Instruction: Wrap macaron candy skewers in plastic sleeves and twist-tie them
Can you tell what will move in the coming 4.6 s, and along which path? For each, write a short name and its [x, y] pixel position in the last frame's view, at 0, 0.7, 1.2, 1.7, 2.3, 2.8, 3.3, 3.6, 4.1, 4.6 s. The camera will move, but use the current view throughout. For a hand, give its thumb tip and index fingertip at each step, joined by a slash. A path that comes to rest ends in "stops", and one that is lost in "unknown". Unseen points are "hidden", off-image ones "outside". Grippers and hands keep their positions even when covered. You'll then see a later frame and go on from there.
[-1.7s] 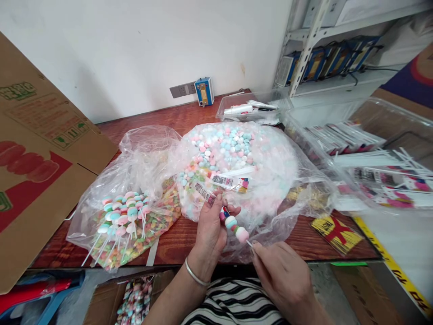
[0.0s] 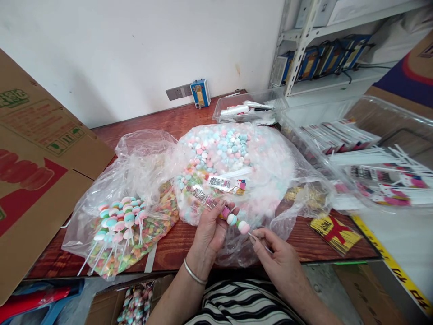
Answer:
macaron candy skewer: [231, 218] [231, 222] [233, 222] [231, 216] [227, 201] [225, 200] [225, 200] [220, 198] stops
printed clear plastic sleeve: [210, 201] [211, 204] [213, 203] [210, 197] [214, 189] [215, 187] [214, 189] [210, 188] [214, 188] [214, 191]
left hand: [224, 200]/[221, 201] [217, 196]/[224, 207] [220, 196]/[227, 207] [220, 194]/[225, 199] [220, 183]/[226, 186] [220, 181]/[223, 188] [219, 179]/[221, 182] [212, 180]/[218, 183] [217, 179]/[220, 186] [217, 176]/[218, 182]
right hand: [252, 239]/[251, 243] [251, 241]/[253, 255] [252, 237]/[253, 251] [248, 239]/[253, 253] [245, 213]/[243, 229] [241, 222]/[240, 230] [241, 218]/[236, 220] [240, 213]/[235, 225] [239, 220]/[237, 230] [238, 218]/[239, 229]

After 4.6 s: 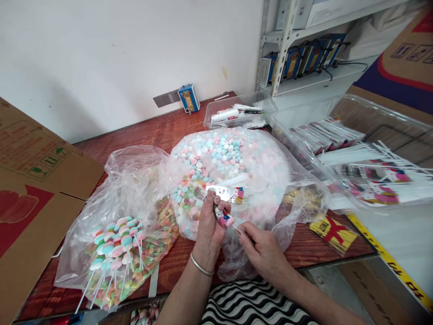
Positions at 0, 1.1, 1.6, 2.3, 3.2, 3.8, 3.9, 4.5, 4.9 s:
macaron candy skewer: [221, 214] [222, 208] [226, 201] [229, 213] [227, 214] [230, 194] [230, 190] [235, 195] [229, 197]
printed clear plastic sleeve: [212, 206] [217, 203] [221, 197] [225, 209] [224, 212] [229, 192] [229, 189] [234, 193] [228, 196]
left hand: [214, 190]/[216, 196] [213, 192]/[217, 190] [219, 193]/[230, 193] [228, 195]/[230, 203] [225, 195]/[226, 201] [243, 206]/[245, 206] [243, 207]/[244, 206] [248, 223]/[251, 230] [238, 207]/[243, 206]
right hand: [240, 232]/[241, 243] [244, 233]/[248, 247] [246, 222]/[242, 233] [241, 225]/[242, 223] [247, 221]/[243, 218] [247, 220]/[241, 224] [250, 222]/[246, 228] [252, 224]/[247, 231] [248, 229]/[247, 240]

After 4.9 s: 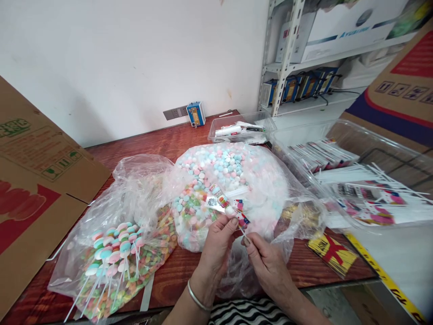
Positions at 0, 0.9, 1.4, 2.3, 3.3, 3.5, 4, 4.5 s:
macaron candy skewer: [229, 208] [227, 210] [185, 208] [220, 214] [234, 206] [230, 198] stops
printed clear plastic sleeve: [228, 207] [226, 207] [183, 206] [222, 213] [236, 203] [231, 195] stops
gold twist tie: hidden hidden hidden [242, 204] [228, 219] stops
left hand: [237, 218]/[242, 217] [241, 227]/[245, 219] [203, 220]/[202, 221] [205, 224]/[211, 225] [227, 217]/[230, 217] [228, 214]/[229, 215] [225, 218]/[232, 226] [229, 219]/[237, 214]
right hand: [246, 241]/[245, 253] [240, 229]/[239, 230] [265, 238]/[271, 246] [244, 204]/[246, 208] [232, 221]/[232, 228] [232, 217]/[232, 210] [233, 220]/[234, 230] [234, 218]/[231, 223]

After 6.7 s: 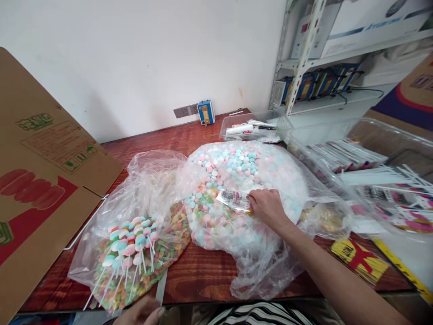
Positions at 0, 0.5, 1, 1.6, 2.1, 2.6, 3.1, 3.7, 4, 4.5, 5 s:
macaron candy skewer: hidden hidden hidden hidden hidden hidden [136, 244] [211, 235] [241, 242] [258, 239] [259, 246]
printed clear plastic sleeve: [235, 200] [246, 212] [247, 222] [248, 223] [252, 225] [205, 245] outside [159, 245] [197, 230] [210, 227] [214, 226]
right hand: [250, 196]/[251, 202] [264, 202]/[260, 209] [271, 221]/[280, 239] [290, 237]/[276, 229] [266, 236]/[260, 236] [244, 234]/[237, 230] [134, 250]/[144, 248] [244, 256]/[235, 245] [275, 260]/[265, 257] [293, 262]/[281, 254] [302, 274]/[292, 267]

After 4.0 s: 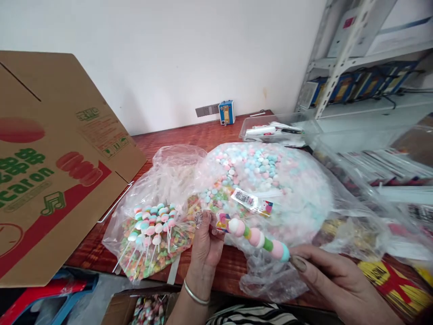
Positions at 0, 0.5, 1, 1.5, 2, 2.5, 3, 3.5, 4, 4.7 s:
macaron candy skewer: [257, 238] [274, 239] [275, 246] [274, 256] [266, 234] [268, 232] [268, 225] [269, 230] [269, 219] [275, 218]
printed clear plastic sleeve: [213, 221] [226, 220] [229, 220] [232, 224] [243, 211] [253, 210] [264, 219] [268, 228] [266, 214] [273, 215]
left hand: [209, 210]/[209, 218] [224, 210]/[219, 215] [226, 208]/[221, 211] [232, 210]/[230, 214] [243, 194]/[240, 198] [259, 198]/[255, 203] [268, 206]/[270, 213] [272, 204]/[268, 208] [282, 224]/[291, 228] [289, 232]/[291, 233]
right hand: [293, 260]/[281, 257] [312, 267]/[298, 258] [321, 280]/[310, 271] [308, 266]/[307, 284] [302, 274]/[288, 255] [291, 259]/[281, 272] [284, 250]/[276, 244] [283, 253]/[280, 268] [284, 240]/[275, 247] [289, 236]/[284, 248]

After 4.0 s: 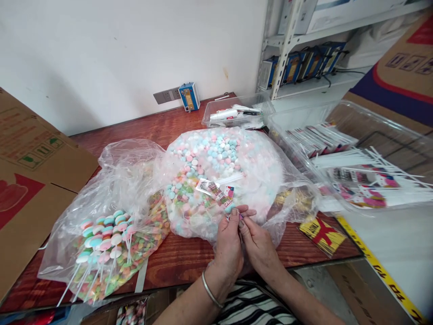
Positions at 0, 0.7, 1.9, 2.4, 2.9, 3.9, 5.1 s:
macaron candy skewer: [227, 205] [230, 204] [272, 262] [228, 204] [241, 213] hidden [251, 211]
printed clear plastic sleeve: [224, 201] [229, 201] [274, 255] [226, 200] [240, 209] hidden [255, 207]
gold twist tie: hidden hidden hidden hidden [275, 240] hidden [244, 227]
left hand: [237, 209]/[245, 210] [241, 216]/[246, 214] [281, 287]/[287, 287] [237, 213]/[238, 213] [247, 226]/[248, 227] [248, 240]/[251, 249] [239, 227]/[246, 223]
right hand: [240, 222]/[235, 229] [241, 219]/[240, 230] [294, 236]/[297, 253] [288, 221]/[279, 219] [281, 228]/[280, 229] [265, 253]/[250, 241] [252, 231]/[252, 239]

